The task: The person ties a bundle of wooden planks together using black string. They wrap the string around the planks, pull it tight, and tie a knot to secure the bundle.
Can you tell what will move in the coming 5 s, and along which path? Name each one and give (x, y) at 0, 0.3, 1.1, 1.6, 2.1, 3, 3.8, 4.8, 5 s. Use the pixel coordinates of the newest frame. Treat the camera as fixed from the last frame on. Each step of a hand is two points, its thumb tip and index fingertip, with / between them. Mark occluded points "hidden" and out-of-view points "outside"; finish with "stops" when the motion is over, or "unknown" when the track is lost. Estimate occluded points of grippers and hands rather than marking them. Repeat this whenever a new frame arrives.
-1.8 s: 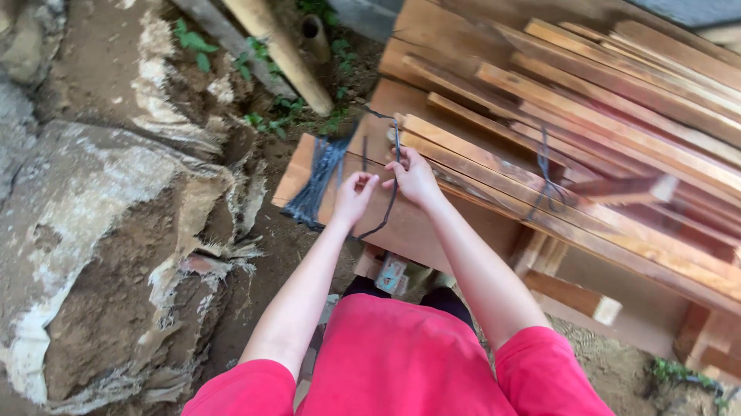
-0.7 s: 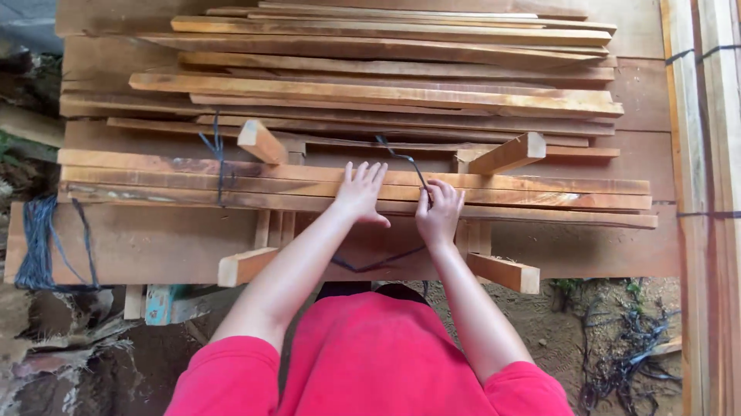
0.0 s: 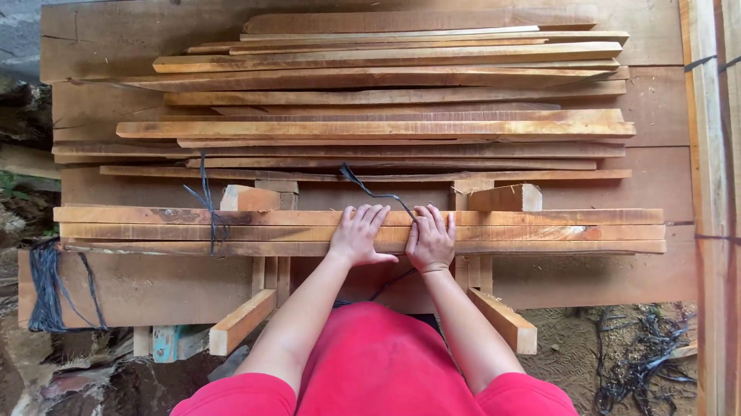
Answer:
length of black string: (415, 229) (420, 231) (420, 233) (420, 226) (414, 220) (400, 242) (398, 281) (409, 231) (408, 255)
left hand: (393, 260)/(389, 207) (395, 258)/(392, 205) (397, 259)/(392, 207) (388, 263)/(387, 205) (390, 258)/(393, 203) (393, 215)/(392, 210) (388, 265)/(386, 273) (415, 197)/(412, 210) (418, 201)/(410, 208)
right hand: (414, 223)/(414, 222) (416, 224)/(417, 223) (416, 226)/(417, 224) (419, 223)/(417, 220) (404, 198)/(407, 200) (404, 255)/(399, 251) (397, 276)/(395, 278) (405, 263)/(403, 259) (411, 262)/(407, 270)

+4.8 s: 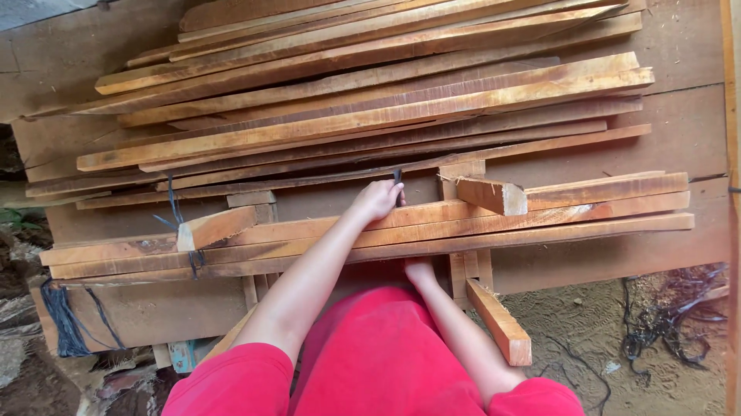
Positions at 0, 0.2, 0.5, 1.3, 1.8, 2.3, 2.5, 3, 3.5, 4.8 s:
length of black string: (405, 220) (405, 248) (408, 259) (405, 250) (405, 250) (400, 239) (405, 250) (413, 266) (409, 208) (405, 190)
left hand: (402, 188)/(403, 202) (404, 195)/(397, 202) (402, 200)/(400, 200) (401, 210)/(405, 200) (400, 211)/(406, 200) (400, 211)/(406, 202) (400, 210)/(405, 202) (400, 211)/(403, 204) (398, 209)/(402, 203) (391, 187)/(398, 194)
right hand: (408, 250)/(406, 245) (412, 250)/(409, 259) (407, 236)/(402, 259) (406, 238)/(405, 265) (408, 236)/(412, 268) (404, 242)/(409, 266) (405, 254)/(407, 265) (423, 289)/(425, 299) (413, 160)/(425, 160) (405, 197)/(409, 190)

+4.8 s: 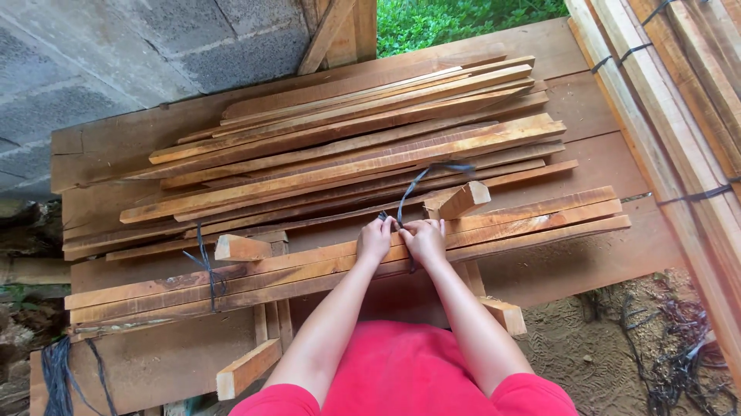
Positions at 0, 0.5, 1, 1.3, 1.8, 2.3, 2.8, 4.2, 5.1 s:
left hand: (389, 219)/(395, 228) (395, 196)/(404, 203) (408, 230)/(412, 238) (409, 232)/(412, 241) (402, 218)/(398, 222) (398, 227)/(400, 227) (397, 230)/(400, 228) (396, 227)/(397, 232) (391, 222)/(395, 229)
right hand: (401, 233)/(404, 228) (408, 262)/(403, 262) (404, 238)/(401, 240) (403, 239)/(405, 246) (400, 232)/(399, 234) (401, 226)/(399, 235) (401, 239)/(405, 230) stops

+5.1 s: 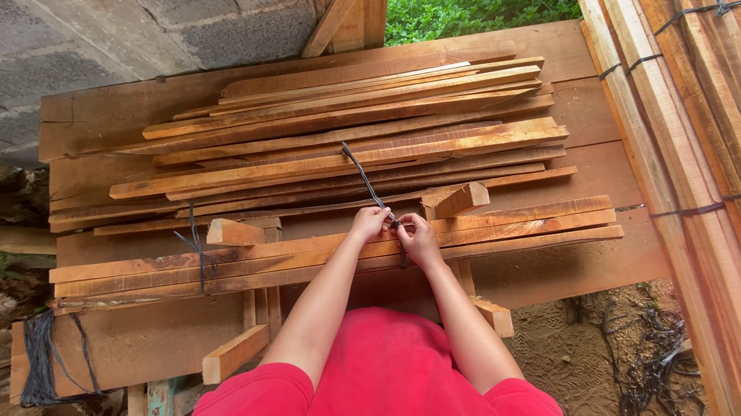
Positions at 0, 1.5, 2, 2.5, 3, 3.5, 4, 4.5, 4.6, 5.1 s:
length of black string: (395, 224) (396, 228) (397, 229) (398, 211) (398, 208) (395, 217) (395, 235) (393, 234) (395, 233) (396, 228)
right hand: (399, 228)/(397, 221) (394, 242)/(396, 243) (392, 243)/(395, 241) (399, 210)/(394, 224) (403, 207)/(399, 219) (408, 208)/(400, 223) (394, 245)/(392, 251) (393, 246)/(390, 253) (395, 245)/(391, 250) (395, 244)/(387, 244)

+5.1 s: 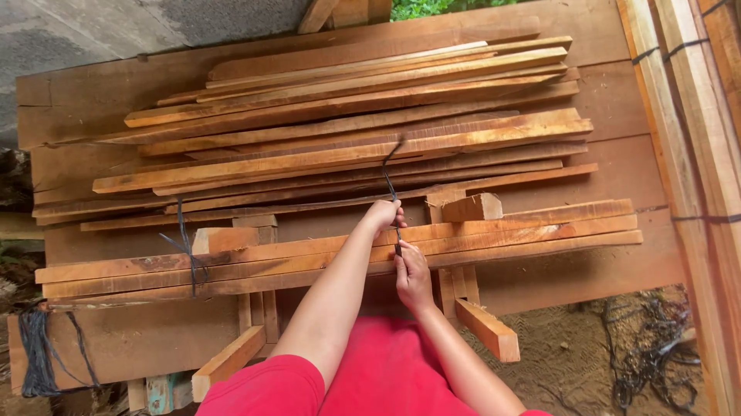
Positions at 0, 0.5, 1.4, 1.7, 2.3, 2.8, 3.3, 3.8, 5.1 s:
left hand: (397, 201)/(403, 214) (395, 210)/(398, 213) (401, 197)/(405, 201) (397, 224)/(398, 222) (398, 223)/(399, 222) (399, 223)/(399, 222) (399, 222)/(399, 223) (400, 221)/(399, 211) (397, 204)/(400, 208)
right hand: (396, 256)/(388, 255) (388, 260)/(387, 262) (396, 220)/(397, 223) (400, 218)/(399, 223) (400, 226)/(403, 219) (409, 225)/(407, 217) (404, 231)/(406, 218) (409, 223)/(411, 220) (400, 242)/(404, 252)

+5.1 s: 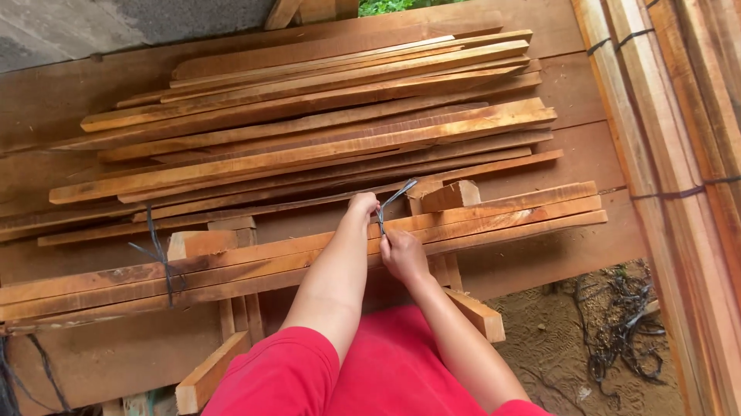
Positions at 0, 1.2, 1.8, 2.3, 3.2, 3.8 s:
length of black string: (381, 217) (383, 217) (381, 221) (381, 223) (387, 235) (387, 235)
left hand: (377, 202)/(381, 205) (373, 198)/(378, 202) (372, 199)/(379, 203) (367, 191)/(373, 198) (345, 281)/(324, 233) (333, 278)/(324, 227)
right hand: (385, 239)/(389, 249) (395, 229)/(386, 231) (393, 236)/(388, 245) (390, 251)/(391, 240) (370, 276)/(379, 223) (372, 272)/(380, 220)

